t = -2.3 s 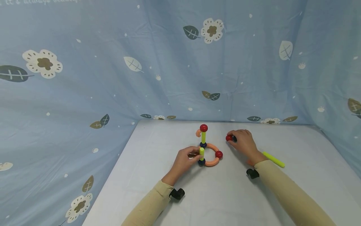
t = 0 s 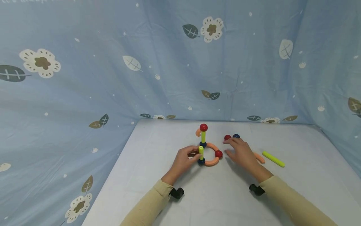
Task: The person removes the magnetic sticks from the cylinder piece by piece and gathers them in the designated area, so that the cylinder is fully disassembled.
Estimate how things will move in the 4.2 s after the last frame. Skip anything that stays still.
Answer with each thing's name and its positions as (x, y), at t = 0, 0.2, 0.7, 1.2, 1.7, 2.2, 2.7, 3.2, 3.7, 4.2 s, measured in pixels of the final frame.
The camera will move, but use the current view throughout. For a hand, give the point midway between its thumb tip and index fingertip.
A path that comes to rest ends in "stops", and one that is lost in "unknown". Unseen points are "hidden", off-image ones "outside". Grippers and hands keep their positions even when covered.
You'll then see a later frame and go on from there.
right hand: (224, 149) (221, 152) (212, 161) (205, 163) (203, 162) stops

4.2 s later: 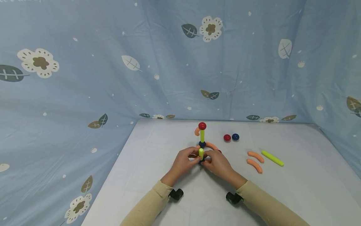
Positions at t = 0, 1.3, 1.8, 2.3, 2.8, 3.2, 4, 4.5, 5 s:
right hand: (201, 161) (202, 127) (201, 130) (201, 129) (201, 128) (205, 130) (205, 158) (201, 161) (201, 161)

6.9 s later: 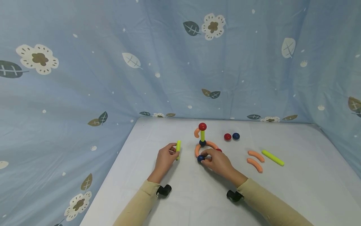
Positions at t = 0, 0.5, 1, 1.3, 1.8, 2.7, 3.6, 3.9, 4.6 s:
yellow straight magnetic stick: (178, 150) (172, 150) stops
left hand: (177, 150) (171, 147) (170, 150) (169, 150) (169, 150) (172, 144) (189, 134) (191, 133) (194, 132)
right hand: (201, 160) (200, 160) (201, 160) (200, 160) (200, 160) (210, 146) (204, 129) stops

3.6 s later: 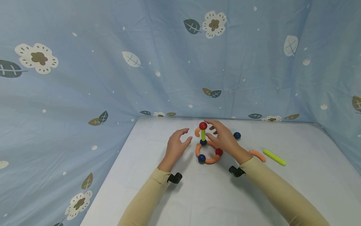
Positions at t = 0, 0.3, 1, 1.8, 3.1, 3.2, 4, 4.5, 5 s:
orange curved magnetic stick: (197, 131) (197, 131) (196, 133) (196, 134) (167, 142) (164, 144) (160, 154) stops
left hand: (189, 134) (192, 132) (195, 132) (196, 133) (167, 142) (164, 144) (159, 153) (160, 151) (164, 144)

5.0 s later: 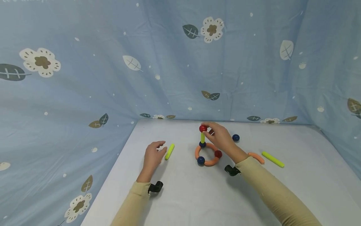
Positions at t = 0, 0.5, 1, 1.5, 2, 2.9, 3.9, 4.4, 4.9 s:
red magnetic ball: (203, 129) (202, 128) (202, 129) (202, 128) (202, 129) (206, 130) (212, 132) (222, 132) (220, 135)
left hand: (164, 146) (175, 145) (186, 143) (196, 138) (202, 136) stops
right hand: (201, 130) (201, 130) (201, 130) (201, 129) (201, 129) (206, 130) (212, 132) (221, 133) (220, 136)

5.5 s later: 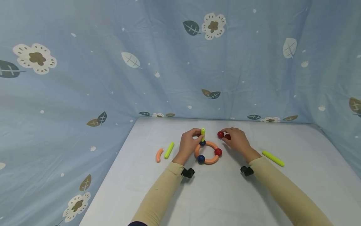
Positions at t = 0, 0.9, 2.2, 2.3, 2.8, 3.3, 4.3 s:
yellow straight magnetic stick: (203, 135) (200, 138) (204, 148) (205, 148) (204, 148) (205, 149) (180, 147)
orange magnetic ring with three balls: (207, 153) (208, 156) (214, 166) stops
left hand: (203, 135) (200, 138) (205, 150) (205, 151) (205, 151) (205, 151) (180, 147)
right hand: (222, 137) (220, 146) (208, 157) stops

